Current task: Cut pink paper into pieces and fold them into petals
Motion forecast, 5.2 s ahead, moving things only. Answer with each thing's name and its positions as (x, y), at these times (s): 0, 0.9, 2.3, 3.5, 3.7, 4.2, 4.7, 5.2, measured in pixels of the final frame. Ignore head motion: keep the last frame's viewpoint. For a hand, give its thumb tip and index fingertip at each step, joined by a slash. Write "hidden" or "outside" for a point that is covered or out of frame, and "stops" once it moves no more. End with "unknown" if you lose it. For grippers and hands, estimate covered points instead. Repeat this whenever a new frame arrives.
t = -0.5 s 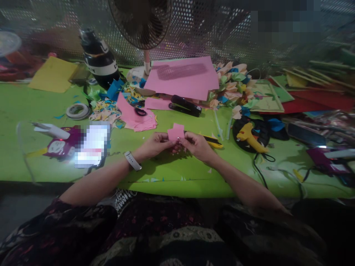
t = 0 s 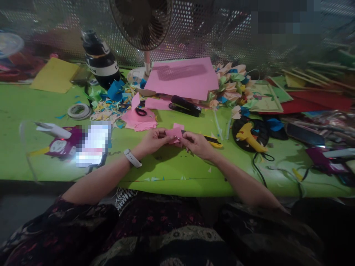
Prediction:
small folded pink paper: (174, 135) (166, 125) (169, 129) (168, 128) (168, 127) (164, 124) (174, 115) (196, 116)
yellow and black utility knife: (211, 140) (197, 130) (193, 131) (188, 134) (187, 136) (200, 125) (204, 133) (215, 134)
left hand: (178, 139)/(174, 140) (169, 126)/(164, 129) (172, 131)/(165, 135) (170, 129)/(165, 134) (170, 129)/(165, 134) (167, 125)/(161, 130) (177, 117)/(171, 120) (198, 118)/(192, 117)
right hand: (176, 139)/(181, 145) (198, 136)/(196, 132) (197, 133)/(191, 130) (190, 136)/(183, 133) (189, 137)/(182, 134) (201, 131)/(197, 126) (203, 137)/(200, 133) (217, 126)/(219, 119)

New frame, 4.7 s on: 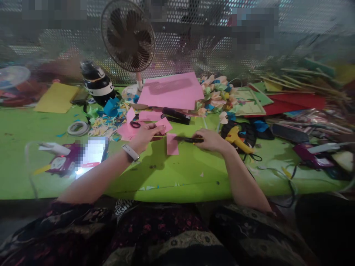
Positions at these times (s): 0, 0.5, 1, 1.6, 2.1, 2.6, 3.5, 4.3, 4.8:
small folded pink paper: (164, 126) (185, 124) (190, 130) stops
short pink paper strip: (172, 144) (172, 144) (172, 144) (172, 144) (172, 144) (178, 141) (161, 144) (165, 141) (165, 143)
yellow and black utility knife: (192, 140) (202, 140) (202, 140) (202, 140) (191, 141) (193, 143) (201, 143) stops
translucent hot glue stick: (205, 123) (205, 123) (204, 126) (196, 120) (194, 123) stops
left hand: (167, 127)/(162, 130) (188, 126)/(182, 125) (194, 132)/(188, 132) (191, 131)/(187, 129) (174, 127)/(174, 127) (173, 139)/(170, 143) (165, 140)/(164, 138) (170, 143)/(169, 142) (171, 143)/(170, 144)
right hand: (195, 143)/(192, 139) (208, 132)/(208, 125) (201, 127)/(205, 122) (196, 122)/(197, 120) (187, 147)/(186, 141) (188, 144)/(186, 144) (172, 146)/(165, 144) (167, 145)/(171, 148) (168, 141)/(173, 141)

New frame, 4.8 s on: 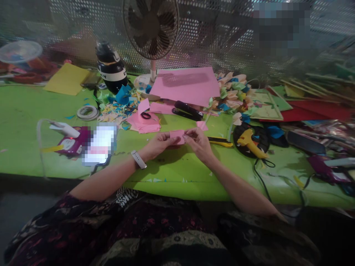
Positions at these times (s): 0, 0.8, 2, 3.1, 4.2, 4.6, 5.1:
short pink paper strip: (177, 137) (180, 139) (178, 135) (173, 129) stops
yellow and black utility knife: (216, 140) (216, 140) (216, 140) (201, 138) (203, 133) stops
left hand: (182, 138)/(181, 139) (184, 146)/(182, 146) (179, 143)/(176, 143) (174, 128)/(165, 132) stops
right hand: (181, 136)/(184, 136) (182, 134)/(185, 137) (179, 139)/(184, 144) (211, 145)/(207, 141) (211, 141)/(206, 133) stops

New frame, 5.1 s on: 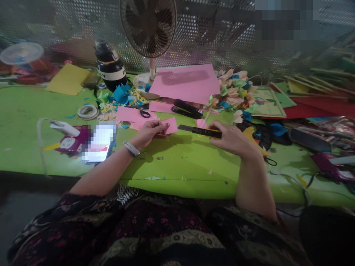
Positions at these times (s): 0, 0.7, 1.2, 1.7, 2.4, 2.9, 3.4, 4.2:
short pink paper strip: (169, 126) (171, 128) (171, 128) (171, 128) (173, 128) (198, 121) (204, 123) (206, 124)
yellow and black utility knife: (202, 132) (195, 135) (194, 136) (195, 137) (186, 149) stops
translucent hot glue stick: (206, 118) (206, 118) (206, 118) (206, 118) (206, 118) (208, 117) (211, 117) (217, 121)
left hand: (171, 125)/(162, 130) (172, 127)/(165, 132) (173, 126)/(165, 132) (173, 126)/(165, 132) (177, 126)/(165, 132) (200, 121)/(194, 124) (205, 125)/(200, 125) (199, 124)/(199, 122)
right hand: (211, 139)/(207, 131) (203, 140)/(198, 133) (200, 141)/(196, 135) (198, 142)/(194, 137) (201, 135)/(198, 135) (203, 124)/(205, 127) (206, 126)/(208, 128) (215, 125)/(215, 131)

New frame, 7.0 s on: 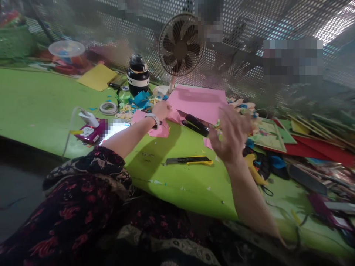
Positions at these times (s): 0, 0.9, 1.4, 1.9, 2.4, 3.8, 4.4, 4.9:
long pink paper strip: (174, 116) (177, 117) (177, 115) (186, 131) (179, 138) (188, 141) stops
left hand: (170, 111)/(170, 113) (173, 113)/(171, 116) (178, 110)/(174, 111) (184, 106)/(180, 109) (181, 121)/(177, 123) (193, 139)/(180, 146) (193, 139)/(182, 147) (191, 138)/(187, 144)
right hand: (202, 135)/(202, 123) (201, 129)/(200, 121) (201, 129)/(199, 120) (184, 133)/(182, 133) (186, 138)/(184, 122) (193, 135)/(190, 137) (194, 134)/(191, 140) (192, 134)/(190, 140)

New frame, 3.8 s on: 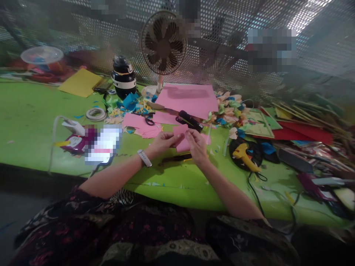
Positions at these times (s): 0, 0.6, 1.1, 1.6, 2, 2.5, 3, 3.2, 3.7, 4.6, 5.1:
long pink paper strip: (181, 138) (182, 141) (181, 140) (181, 141) (181, 141) (181, 141) (182, 141) (184, 140) (185, 139) (184, 127) (167, 123)
left hand: (186, 135)/(175, 144) (186, 135)/(177, 145) (184, 135)/(181, 141) (186, 136)/(179, 143) (186, 136)/(175, 144) (186, 136)/(178, 143) (188, 150)/(184, 149) (188, 154)/(184, 152) (187, 154)/(182, 154) (176, 140)/(174, 139) (176, 130)/(166, 127)
right hand: (186, 131)/(183, 134) (186, 130)/(184, 137) (185, 131)/(184, 137) (186, 130)/(186, 138) (186, 130)/(186, 138) (186, 130)/(186, 138) (187, 130)/(188, 136) (188, 129)/(189, 136) (192, 128)/(191, 134) (183, 132)/(185, 141) (176, 141)/(184, 146)

